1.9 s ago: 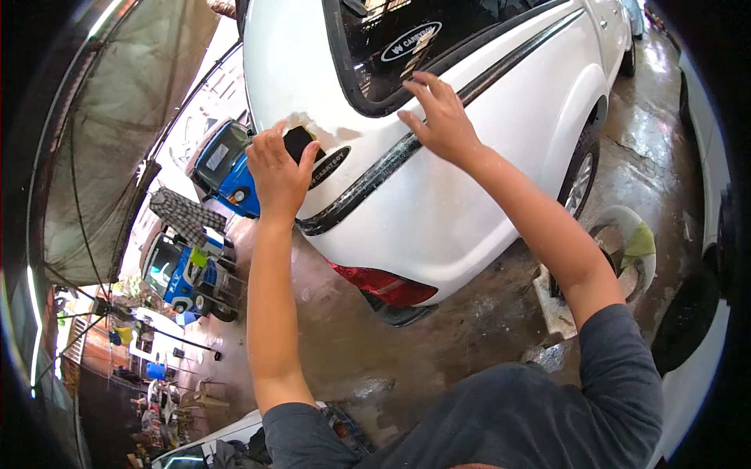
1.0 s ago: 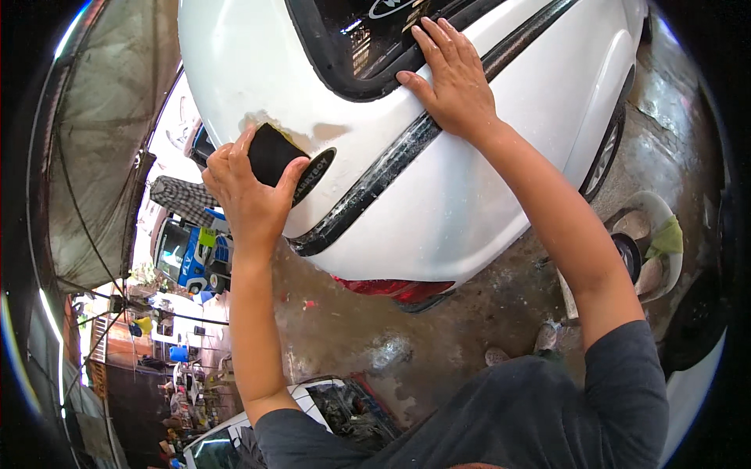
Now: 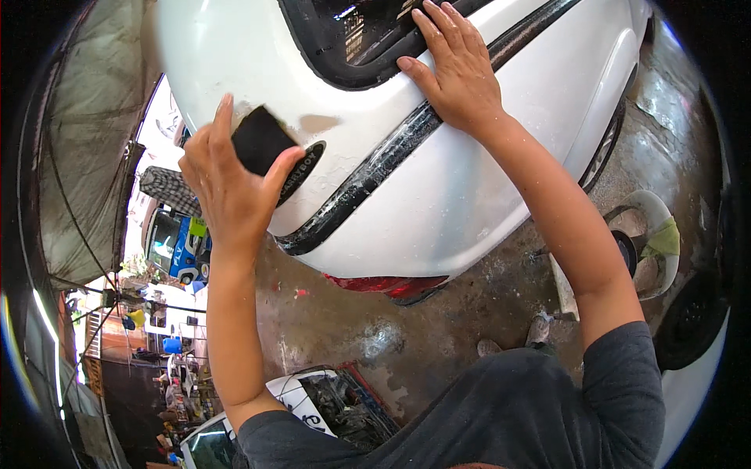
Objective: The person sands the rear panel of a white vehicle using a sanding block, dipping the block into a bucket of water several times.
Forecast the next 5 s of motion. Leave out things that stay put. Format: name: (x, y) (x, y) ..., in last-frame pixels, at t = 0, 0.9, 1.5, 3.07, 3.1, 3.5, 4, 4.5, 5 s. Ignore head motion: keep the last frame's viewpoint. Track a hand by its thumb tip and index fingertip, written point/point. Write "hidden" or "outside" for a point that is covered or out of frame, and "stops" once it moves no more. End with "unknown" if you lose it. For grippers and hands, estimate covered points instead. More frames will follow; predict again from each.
black and yellow sandpaper sanding block: (263, 142) (266, 131) (288, 118) (248, 160) (249, 160) (253, 152) (255, 146) (257, 145) (261, 141)
left hand: (303, 151)/(233, 91) (296, 152)/(238, 86) (307, 142)/(276, 64) (294, 154)/(221, 105) (292, 157)/(217, 110) (295, 157)/(224, 107) (290, 161)/(224, 104) (295, 155)/(231, 96) (300, 156)/(236, 104)

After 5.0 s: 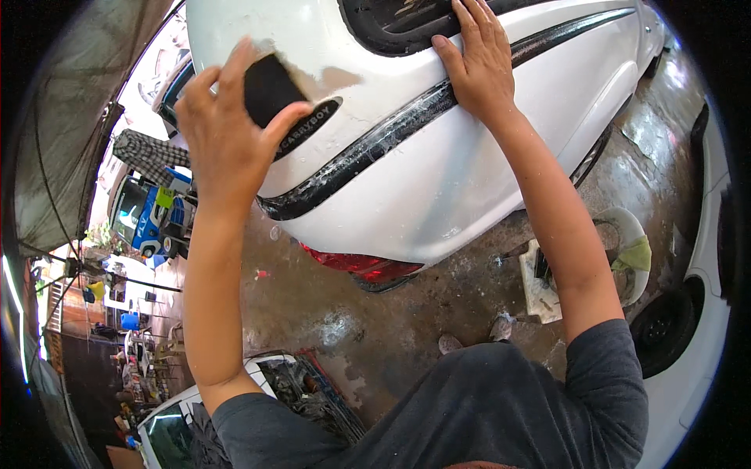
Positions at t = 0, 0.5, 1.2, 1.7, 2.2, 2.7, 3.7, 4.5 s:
black and yellow sandpaper sanding block: (272, 89) (269, 94) (298, 297) (384, 326) (447, 272) (560, 261) (593, 272) (365, 86)
left hand: (307, 114)/(258, 43) (308, 113)/(260, 40) (313, 291)/(278, 282) (380, 314)/(379, 305) (439, 275)/(436, 269) (530, 292)/(532, 284) (517, 273)/(513, 264) (255, 178)/(217, 172)

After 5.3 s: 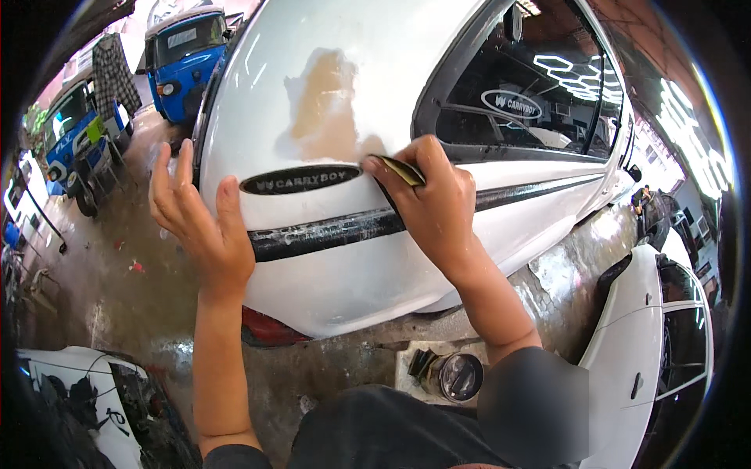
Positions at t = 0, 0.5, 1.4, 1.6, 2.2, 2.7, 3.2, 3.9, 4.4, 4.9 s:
black and yellow sandpaper sanding block: (401, 171) (406, 178) (395, 170) (403, 179) (391, 162) (394, 179) (388, 176) (360, 162) (315, 154) (363, 148)
left hand: (224, 178)/(189, 143) (221, 179)/(189, 143) (220, 179)/(189, 143) (218, 178)/(188, 144) (221, 177)/(190, 141) (221, 178)/(189, 141) (224, 178)/(190, 144) (232, 176)/(195, 145) (238, 174)/(197, 141) (243, 173)/(205, 141)
right hand: (367, 167)/(405, 173) (365, 168)/(404, 171) (363, 163)/(402, 170) (369, 169)/(406, 175) (370, 162)/(402, 157) (387, 176)/(399, 165) (392, 175)/(399, 162) (366, 150)/(363, 138) (326, 141)/(322, 125) (353, 148)/(352, 129)

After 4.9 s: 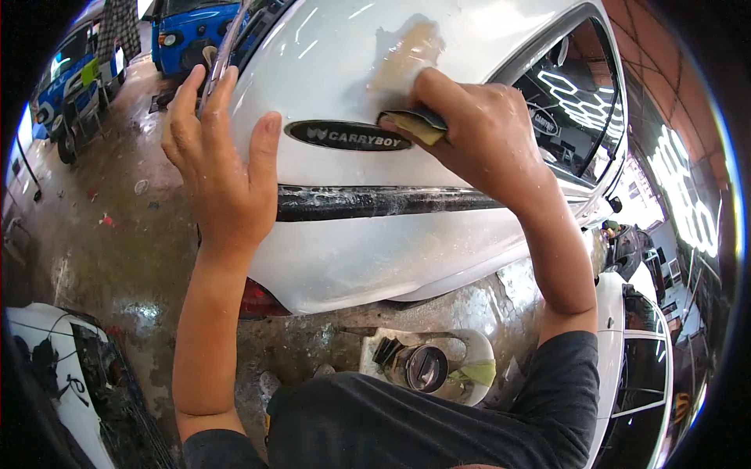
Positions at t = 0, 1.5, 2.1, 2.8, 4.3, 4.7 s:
black and yellow sandpaper sanding block: (414, 123) (408, 330) (416, 352) (401, 369) (297, 360) (271, 348)
left hand: (275, 120)/(240, 74) (428, 159)/(531, 81) (396, 362)/(427, 336) (391, 377)/(390, 372) (289, 357)/(291, 347) (273, 351)/(277, 341)
right hand: (402, 121)/(409, 101) (406, 319)/(413, 319) (429, 338)/(422, 334) (405, 374)/(420, 367) (304, 370)/(315, 346) (284, 372)/(279, 346)

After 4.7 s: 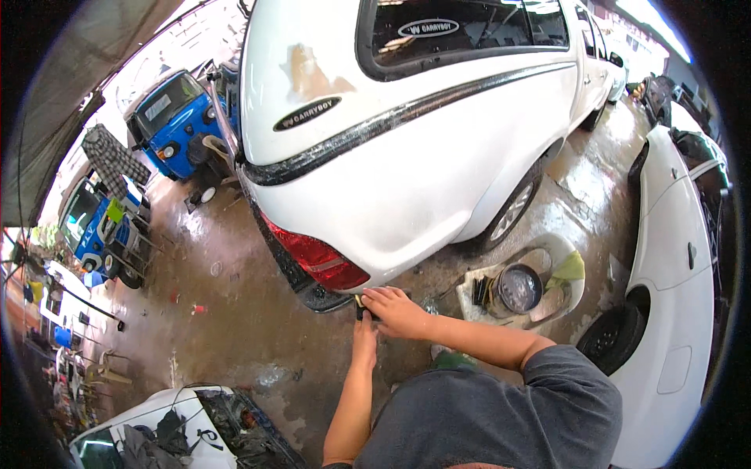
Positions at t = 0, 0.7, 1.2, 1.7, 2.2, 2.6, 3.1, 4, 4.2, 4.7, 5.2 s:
black and yellow sandpaper sanding block: (364, 306) (371, 88) (377, 97) (345, 63) (340, 52) (346, 57) (365, 94) (360, 93) (358, 83) stops
left hand: (367, 308)/(371, 303) (291, 75)/(265, 58) stops
right hand: (380, 321)/(367, 297) (387, 110)/(365, 82) (387, 104)/(367, 88) (360, 74)/(341, 59) (362, 67)/(340, 51) (361, 74)/(339, 56) (382, 104)/(360, 92) (373, 106)/(357, 93) (372, 103)/(356, 87) (373, 97)/(355, 78) (375, 103)/(355, 84)

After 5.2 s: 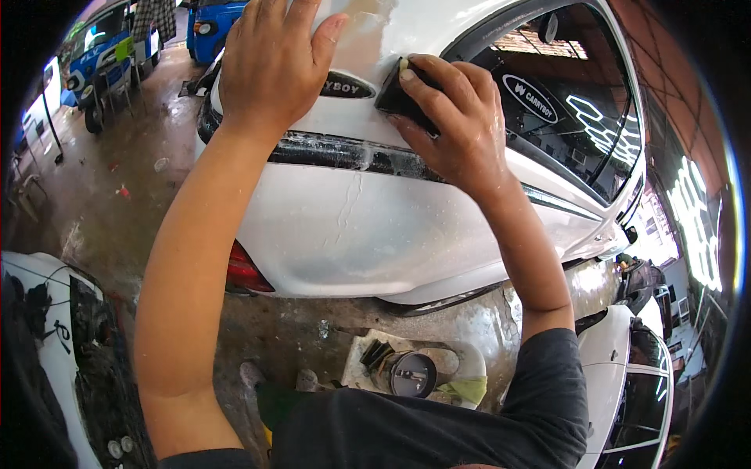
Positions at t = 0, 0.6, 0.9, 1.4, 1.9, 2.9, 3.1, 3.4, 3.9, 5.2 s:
black and yellow sandpaper sanding block: (402, 93) (394, 106) (384, 122) (401, 96) (408, 117) (406, 107) (406, 121) (402, 118) (410, 116) (396, 103)
right hand: (400, 128)/(397, 89) (395, 134)/(390, 99) (395, 139)/(387, 102) (403, 127)/(401, 92) (409, 141)/(399, 108) (406, 133)/(401, 100) (406, 140)/(400, 112) (398, 145)/(398, 119) (404, 138)/(400, 114) (398, 130)/(393, 99)

